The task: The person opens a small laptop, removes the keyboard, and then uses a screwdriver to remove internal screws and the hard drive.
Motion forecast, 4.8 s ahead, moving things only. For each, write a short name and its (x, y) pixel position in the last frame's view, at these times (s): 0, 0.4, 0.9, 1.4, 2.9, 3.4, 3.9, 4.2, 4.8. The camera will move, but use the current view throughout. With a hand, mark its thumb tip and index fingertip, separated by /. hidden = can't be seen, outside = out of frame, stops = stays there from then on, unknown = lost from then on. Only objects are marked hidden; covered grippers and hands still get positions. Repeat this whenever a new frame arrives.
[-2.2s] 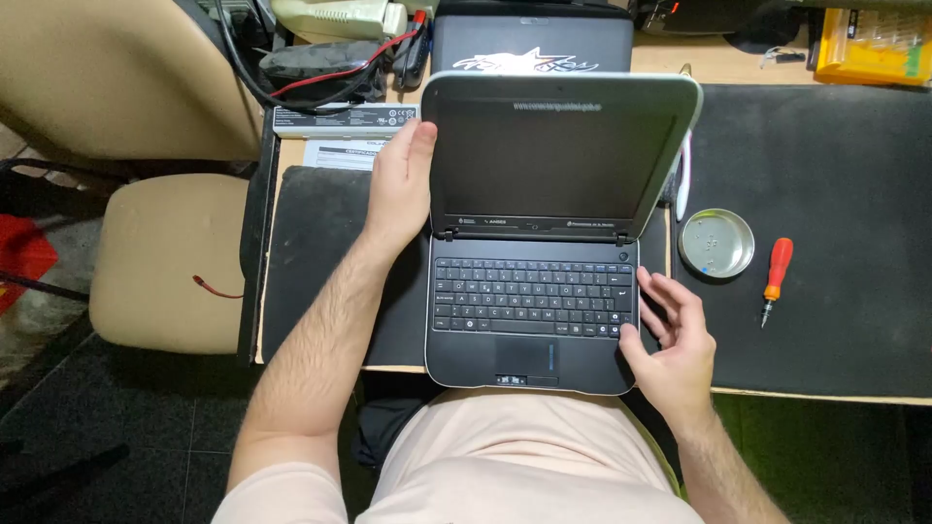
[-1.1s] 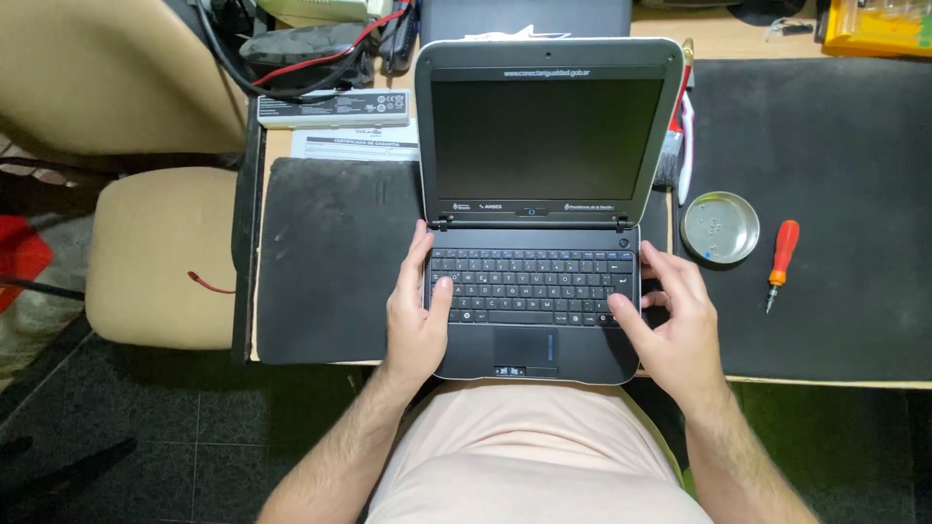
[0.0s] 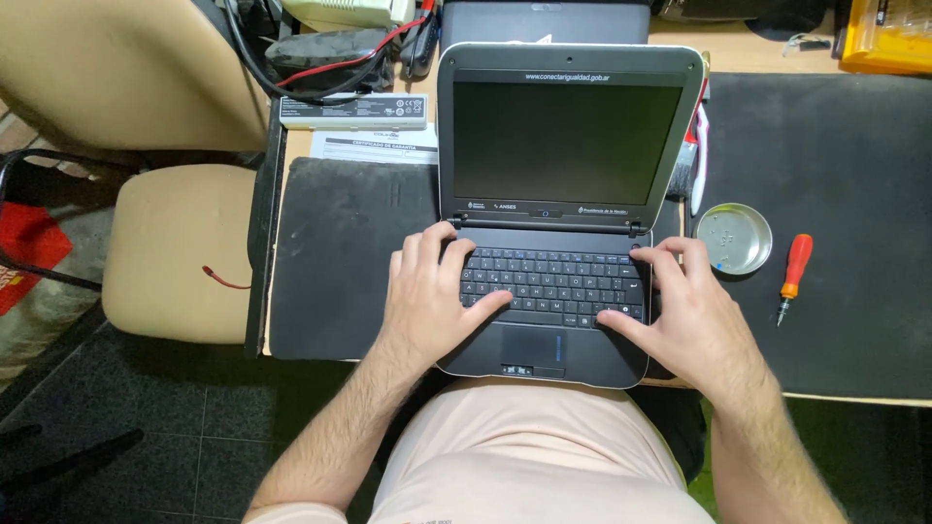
black laptop keyboard: (550, 288) (549, 296) (543, 330) (542, 332) stops
orange-red screwdriver: (794, 275) (794, 275) (794, 275) (794, 275) (528, 236) (525, 240) (524, 238) (524, 239) (545, 240)
left hand: (508, 293)/(471, 247) (484, 307)/(478, 256) (454, 325)/(468, 342) (510, 378)/(507, 302) (510, 369)/(508, 316) stops
right hand: (603, 321)/(639, 255) (620, 307)/(640, 263) (627, 347)/(635, 356) (678, 310)/(692, 315) (520, 258)/(533, 205) (523, 255)/(529, 213) (521, 252)/(526, 212) (520, 253)/(523, 213) (537, 255)/(547, 215)

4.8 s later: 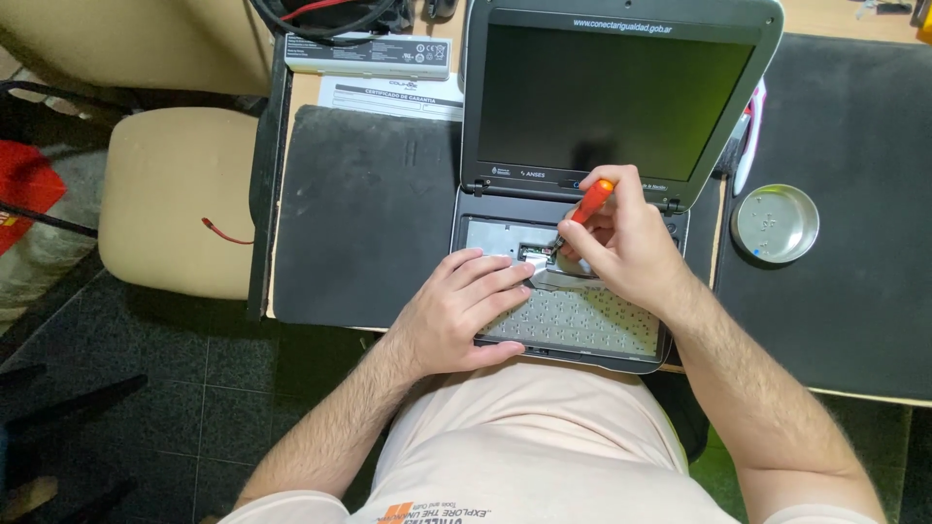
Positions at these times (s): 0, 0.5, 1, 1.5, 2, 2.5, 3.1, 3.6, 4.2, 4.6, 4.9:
black laptop keyboard: (561, 316) (561, 315) (561, 314) (521, 293) (339, 218) (324, 217) (326, 225) stops
orange-red screwdriver: (581, 215) (584, 210) (685, 238) (799, 308) (825, 264) (823, 275) stops
left hand: (530, 350)/(528, 295) (529, 352)/(528, 301) (525, 353)/(551, 284) (487, 346)/(450, 279) (366, 268)/(293, 239) (378, 260)/(305, 222) (515, 247)/(475, 182) (519, 251)/(490, 175) (520, 252)/(496, 178) (512, 251)/(497, 182) (510, 252)/(496, 183)
right hand: (566, 229)/(581, 186) (564, 230)/(579, 183) (657, 253)/(687, 180) (776, 302)/(840, 251) (815, 267)/(868, 215) (678, 304)/(682, 291) (625, 327)/(642, 285) (625, 333)/(633, 285) (621, 342)/(624, 291) (618, 351)/(615, 290) (619, 360)/(611, 292)

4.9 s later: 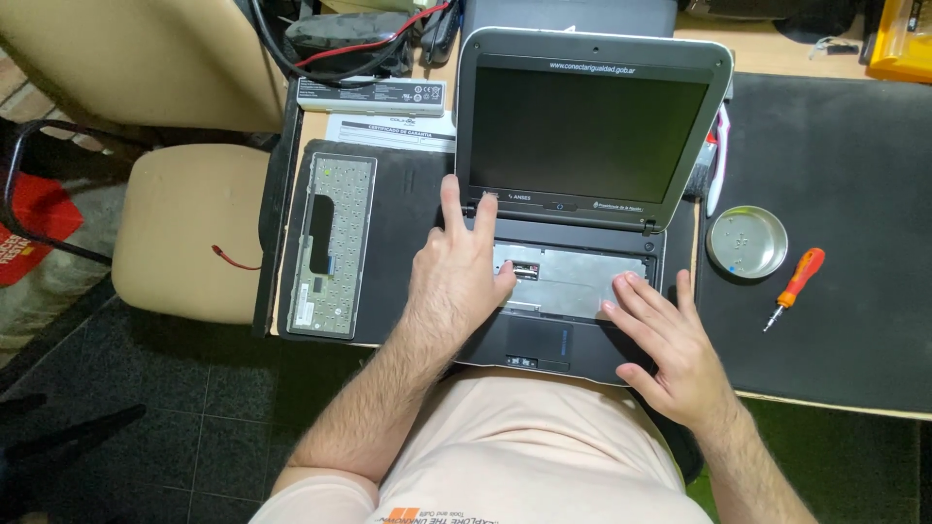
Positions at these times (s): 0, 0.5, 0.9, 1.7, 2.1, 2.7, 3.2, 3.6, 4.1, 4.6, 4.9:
left hand: (503, 268)/(489, 205) (489, 269)/(487, 212) (491, 284)/(487, 248) (488, 270)/(499, 261) (495, 283)/(501, 278) (510, 288)/(517, 273) (512, 289)/(517, 273) (491, 284)/(491, 261) (494, 282)/(503, 265) stops
right hand: (607, 369)/(599, 305) (607, 372)/(599, 301) (596, 367)/(601, 299) (585, 377)/(601, 301) (585, 377)/(601, 301) (585, 384)/(601, 302) (580, 388)/(595, 308) stops

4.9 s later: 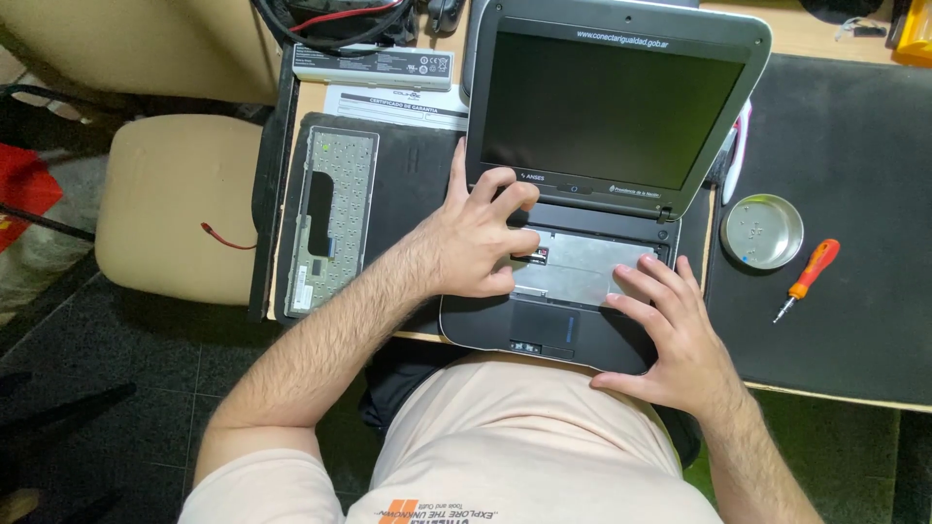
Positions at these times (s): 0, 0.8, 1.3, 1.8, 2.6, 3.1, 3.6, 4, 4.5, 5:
black laptop keyboard: (332, 224) (332, 224) (332, 224) (332, 224) (332, 224) (332, 224) (332, 217) (303, 211) (326, 221) (331, 223)
silver metal cover plate: (564, 266) (529, 265) (530, 265) (524, 261) (512, 283) (324, 204) (332, 205) (304, 198) hidden hidden
left hand: (505, 269)/(517, 255) (500, 257)/(492, 243) (486, 253)/(474, 211) (464, 249)/(463, 215) (480, 358)/(459, 317) (359, 263)/(307, 247) (371, 260)/(310, 226) (317, 249)/(305, 229) (310, 237)/(306, 225) (365, 252)/(307, 210)
right hand: (586, 382)/(601, 297) (585, 384)/(605, 296) (596, 364)/(616, 289) (611, 306)/(642, 246) (598, 279)/(611, 260) (578, 274)/(586, 248) (578, 278)/(582, 248) (574, 280)/(577, 254) (571, 281)/(569, 258) (568, 281)/(567, 258)

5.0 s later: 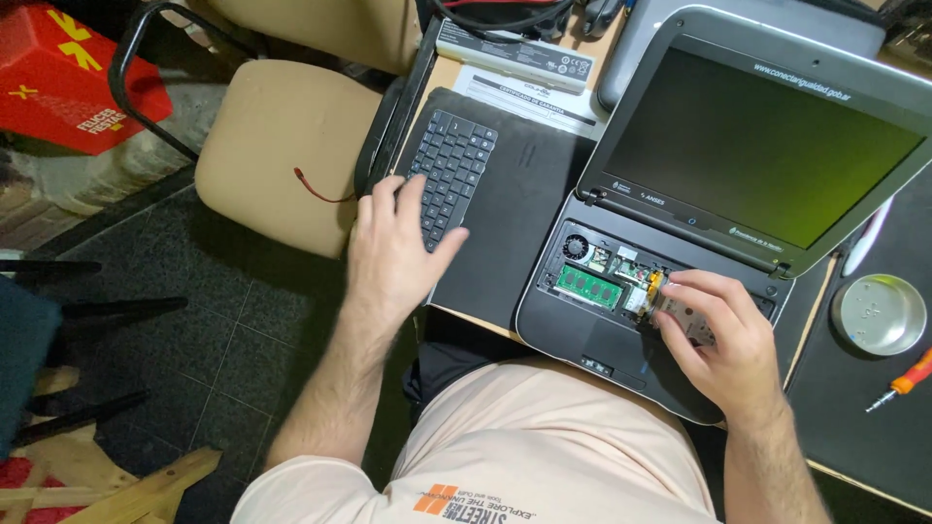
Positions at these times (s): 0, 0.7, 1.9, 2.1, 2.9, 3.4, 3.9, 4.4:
orange-red screwdriver: (909, 378) (909, 378) (909, 378) (909, 378) (893, 361) (902, 383) (804, 322) (803, 315)
left hand: (462, 232)/(419, 178) (450, 216)/(423, 171) (588, 265)/(579, 227) (584, 264)/(579, 225) (576, 272)/(579, 234) stops
right hand: (661, 311)/(669, 288) (655, 314)/(659, 290) (687, 309)/(682, 309) (768, 323)/(761, 315) (889, 367)/(905, 397) (877, 373)/(928, 374) (789, 315)/(819, 306) (780, 313)/(867, 312)

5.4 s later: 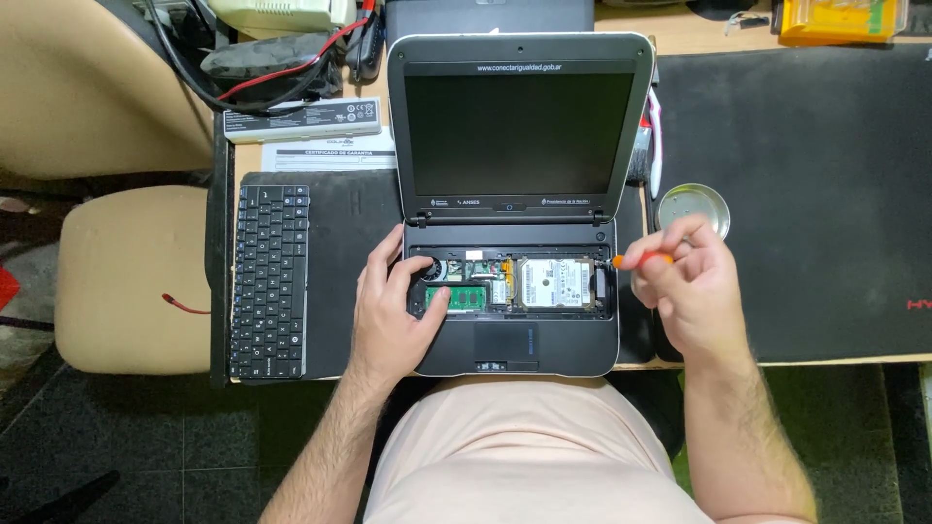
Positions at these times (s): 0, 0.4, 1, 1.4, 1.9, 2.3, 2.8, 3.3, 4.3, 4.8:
orange-red screwdriver: (635, 261) (635, 256) (626, 258) (627, 259) (636, 250) (657, 250) (644, 253) (639, 255) (639, 258) (622, 273)
right hand: (647, 256)/(667, 242) (667, 239)/(653, 228) (645, 247)/(636, 244) (652, 246)/(639, 249) (664, 239)/(644, 212) (648, 242)/(652, 232) (635, 245)/(639, 234) (632, 251)/(631, 236) (635, 254)/(632, 237) (616, 284)/(642, 263)

